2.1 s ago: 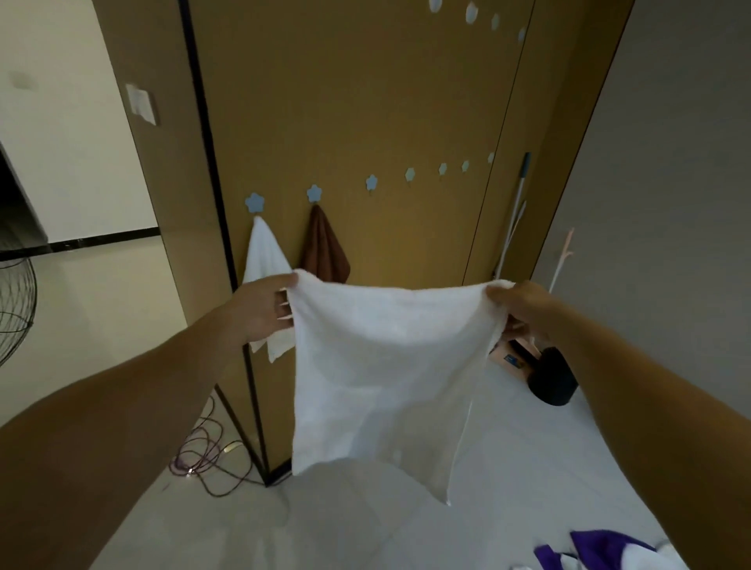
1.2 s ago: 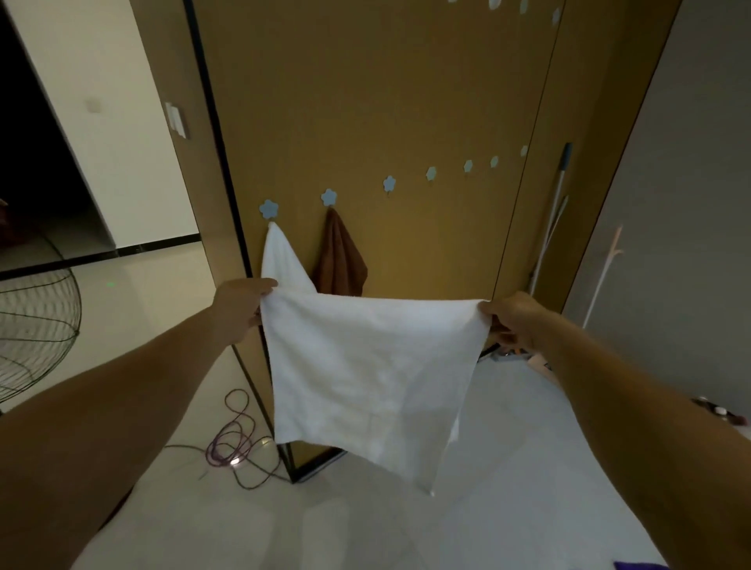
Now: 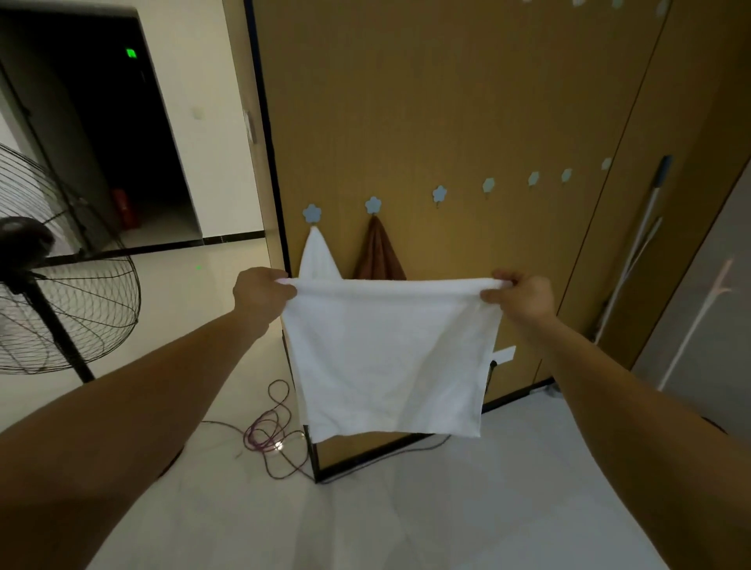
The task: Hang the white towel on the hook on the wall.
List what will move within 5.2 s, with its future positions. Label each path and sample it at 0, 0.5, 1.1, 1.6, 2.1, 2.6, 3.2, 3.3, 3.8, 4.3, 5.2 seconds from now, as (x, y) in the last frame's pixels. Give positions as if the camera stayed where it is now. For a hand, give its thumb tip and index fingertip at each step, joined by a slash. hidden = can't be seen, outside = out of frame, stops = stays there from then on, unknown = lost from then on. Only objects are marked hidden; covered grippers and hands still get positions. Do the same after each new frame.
white towel: (390, 355) (373, 296) (317, 214) (306, 100) (302, 84) (300, 85) (289, 96) (292, 99) (306, 96) (298, 76) hidden
left hand: (290, 290)/(285, 276) (269, 205)/(262, 213) (302, 144)/(292, 152) outside outside outside outside outside (290, 30)/(289, 41) (303, 146)/(303, 151) (617, 476)/(601, 437)
right hand: (482, 293)/(492, 276) (459, 208)/(462, 210) (357, 129)/(368, 137) outside outside outside outside outside (282, 33)/(295, 29) (317, 116)/(321, 135) (641, 468)/(661, 487)

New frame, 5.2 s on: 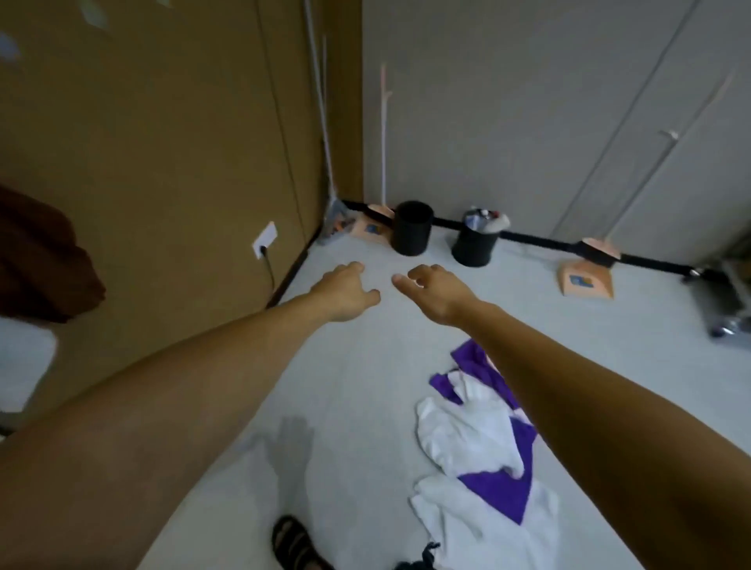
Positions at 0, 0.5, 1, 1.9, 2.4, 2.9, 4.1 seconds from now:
white towel: (452, 511) (452, 511) (452, 511) (451, 483) (482, 431) (561, 317) (505, 242)
left hand: (382, 292)/(359, 267) (479, 395)/(470, 377) (446, 467)/(441, 455) (448, 458)/(444, 459) (515, 408)/(510, 415) (603, 246)/(607, 255) (506, 97)/(486, 121)
right hand: (392, 275)/(408, 277) (522, 419)/(533, 418) (472, 496)/(478, 493) (467, 488)/(471, 485) (493, 446)/(515, 434) (562, 302)/(553, 311) (496, 165)/(480, 171)

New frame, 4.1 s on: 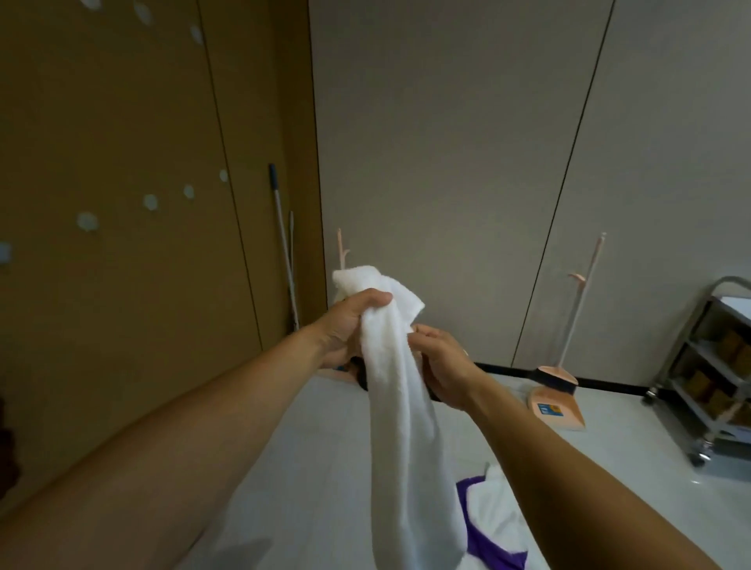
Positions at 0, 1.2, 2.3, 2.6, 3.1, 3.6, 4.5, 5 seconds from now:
white towel: (405, 423) (236, 477) (75, 537) (106, 490) (141, 469) (161, 474) (145, 485) (158, 481)
left hand: (396, 302)/(394, 308) (189, 364)/(211, 361) outside outside outside outside outside outside/(0, 435)
right hand: (401, 346)/(393, 348) (275, 268)/(289, 286) (207, 347)/(226, 351) (263, 315)/(263, 327) (263, 335)/(277, 346) (271, 341)/(279, 333) (275, 350)/(289, 347) (277, 356)/(285, 344)

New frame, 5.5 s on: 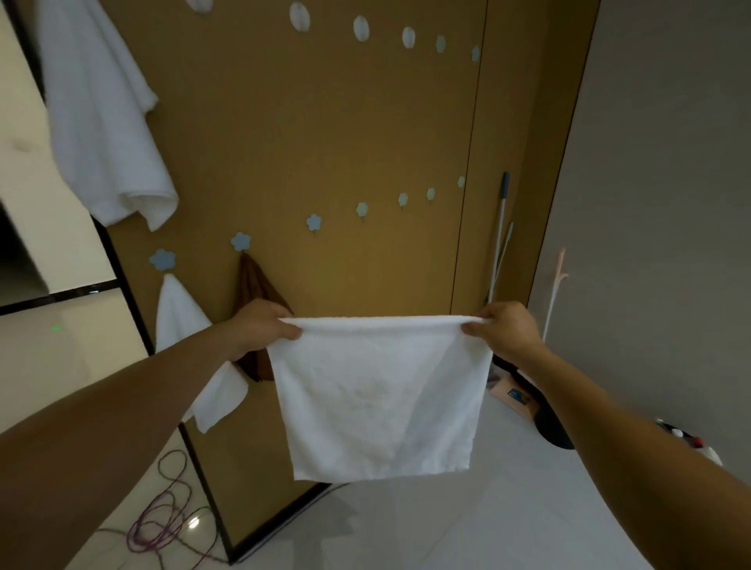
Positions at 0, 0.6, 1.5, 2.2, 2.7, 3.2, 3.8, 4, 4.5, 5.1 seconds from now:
white towel: (378, 395) (320, 316) (238, 121) (220, 110) (225, 114) (233, 119) (227, 133) (228, 125) (244, 108) hidden
left hand: (304, 332)/(301, 328) (224, 222)/(235, 214) outside outside (200, 8)/outside (215, 25)/(207, 26) (233, 69)/(214, 66) (234, 93)/(217, 92) (263, 214)/(241, 215) (453, 352)/(446, 329)
right hand: (464, 326)/(473, 326) (341, 228)/(347, 225) outside/(261, 9) outside (217, 1)/outside (216, 33)/(215, 33) (226, 89)/(221, 98) (232, 108)/(231, 106) (295, 218)/(314, 199) (477, 368)/(493, 354)

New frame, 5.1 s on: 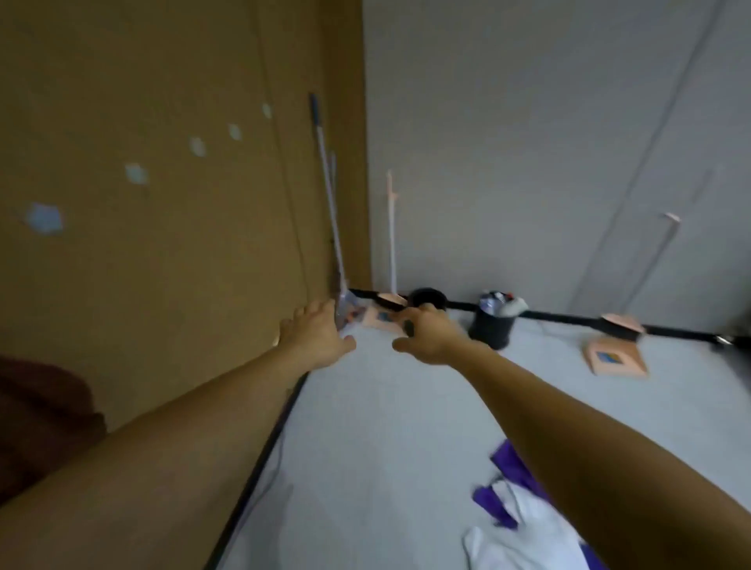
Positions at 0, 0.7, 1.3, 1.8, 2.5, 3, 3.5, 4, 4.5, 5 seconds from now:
white towel: (528, 538) (528, 538) (528, 538) (542, 569) (622, 538) (650, 483) (677, 459) (594, 397) (501, 380) (370, 315)
left hand: (356, 338)/(333, 310) (614, 569)/(595, 532) outside outside (600, 534)/(620, 496) (671, 381)/(662, 386) (636, 325)/(610, 339) (629, 388)/(644, 438) (392, 285)/(397, 292) (278, 238)/(277, 252)
right hand: (390, 345)/(396, 318) outside outside outside (634, 514)/(623, 511) (729, 482)/(729, 477) outside/(750, 334) (736, 265)/(675, 273) (595, 255)/(583, 273) (483, 226)/(493, 241)

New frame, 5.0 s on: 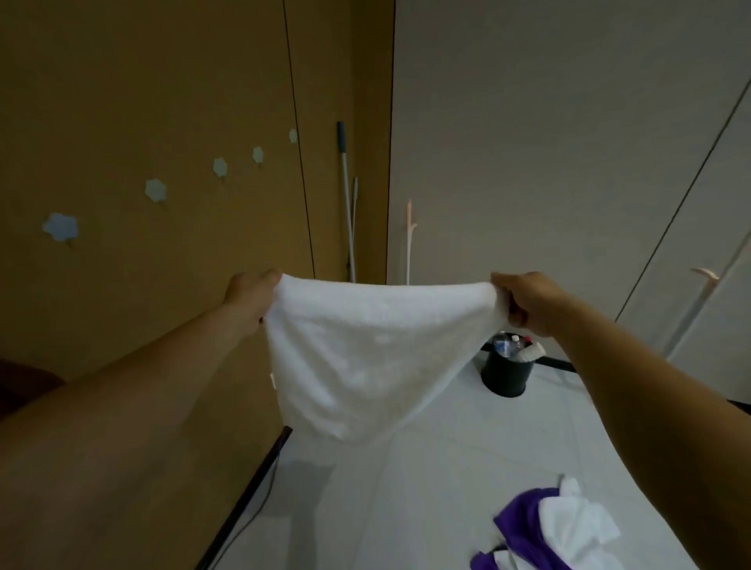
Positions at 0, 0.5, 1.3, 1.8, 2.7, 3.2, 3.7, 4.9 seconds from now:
white towel: (370, 353) (331, 340) (294, 339) (284, 341) (236, 335) (163, 242) (101, 190) outside
left hand: (279, 268)/(278, 282) (220, 284)/(230, 281) (141, 297)/(137, 301) (97, 294)/(102, 285) unknown
right hand: (492, 276)/(500, 293) (417, 262)/(414, 275) (356, 245)/(357, 255) (334, 236)/(328, 234) (283, 231)/(283, 219) (206, 118)/(205, 103) (53, 10)/(86, 32) outside

